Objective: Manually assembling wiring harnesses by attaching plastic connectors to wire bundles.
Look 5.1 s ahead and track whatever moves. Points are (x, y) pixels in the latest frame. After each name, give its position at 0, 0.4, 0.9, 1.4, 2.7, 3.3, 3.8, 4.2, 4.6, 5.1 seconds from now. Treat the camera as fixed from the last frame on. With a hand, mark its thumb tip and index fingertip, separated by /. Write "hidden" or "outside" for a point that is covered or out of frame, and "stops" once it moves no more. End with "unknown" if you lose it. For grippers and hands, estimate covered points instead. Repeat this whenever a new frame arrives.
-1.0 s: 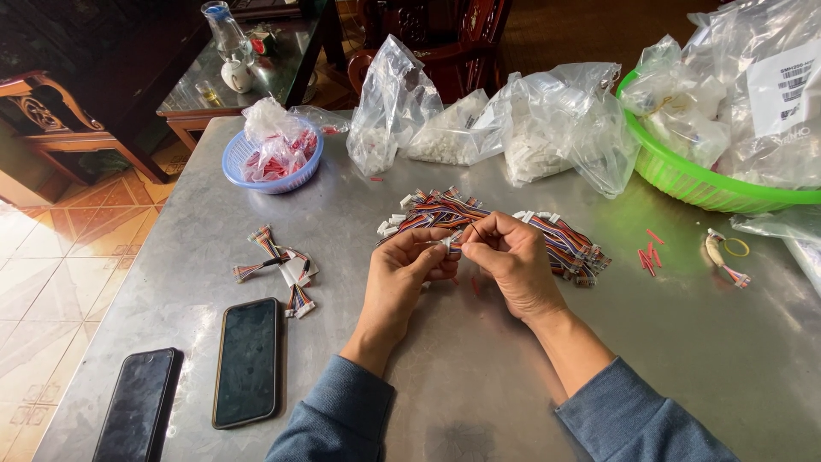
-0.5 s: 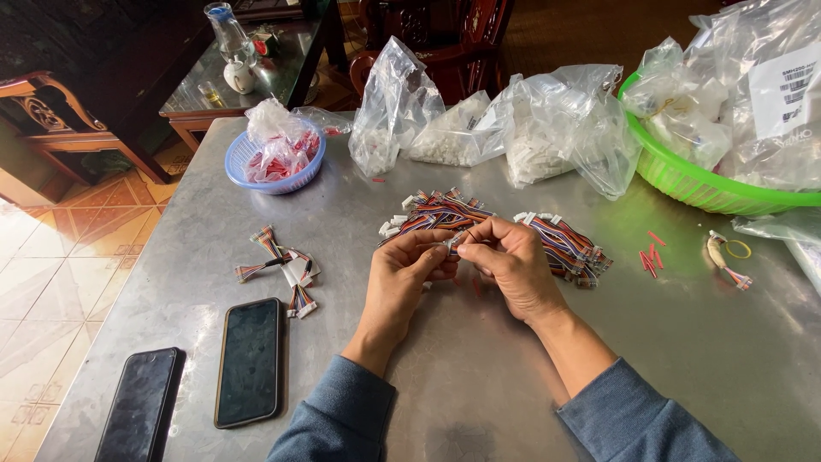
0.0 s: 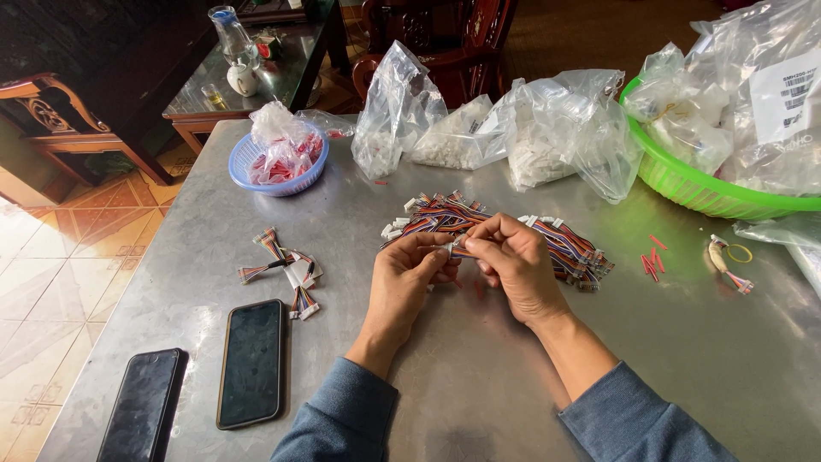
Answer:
multicolored wire harness with white connector: (463, 248) (462, 247) (461, 247) (461, 248) (502, 219) hidden hidden hidden hidden hidden
multicolored wire bundle: hidden hidden hidden hidden (429, 232) (455, 242) (460, 234) (483, 235) (492, 231) (484, 231)
small white plastic connector: hidden hidden hidden hidden hidden hidden hidden (430, 273) (423, 261) (440, 241)
left hand: (447, 252)/(454, 239) (450, 247)/(455, 239) (450, 249)/(455, 237) (448, 252)/(455, 237) (435, 237)/(444, 258) (451, 257)/(456, 252) (452, 256)/(456, 255) (421, 253)/(426, 244) (435, 267)/(431, 260) (441, 244)/(440, 234)
right hand: (466, 244)/(471, 245) (458, 251)/(465, 250) (464, 251)/(470, 250) (460, 251)/(464, 249) (493, 219)/(490, 208) (469, 247)/(463, 242) (464, 237)/(466, 244) (479, 228)/(477, 234) (482, 230)/(483, 234) (470, 241)/(475, 240)

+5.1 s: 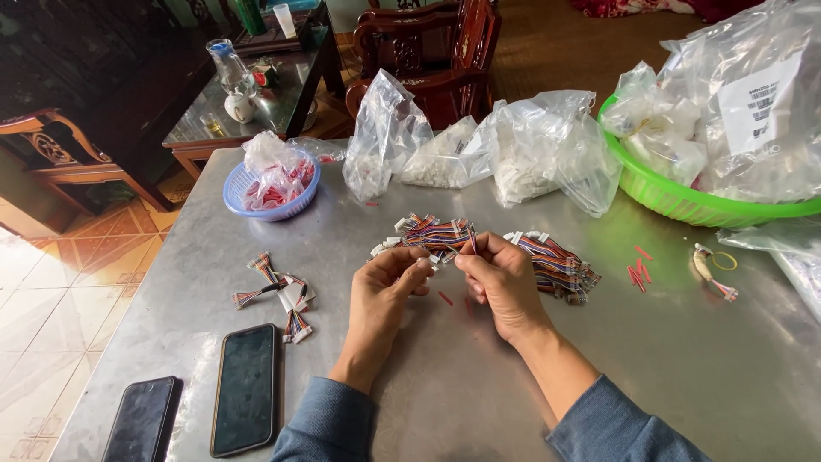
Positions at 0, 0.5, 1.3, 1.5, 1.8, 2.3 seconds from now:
multicolored wire bundle: (470, 249) (455, 257) (450, 257) stops
right hand: (456, 259)/(461, 258) (442, 269)/(448, 267) (434, 269)/(440, 267) stops

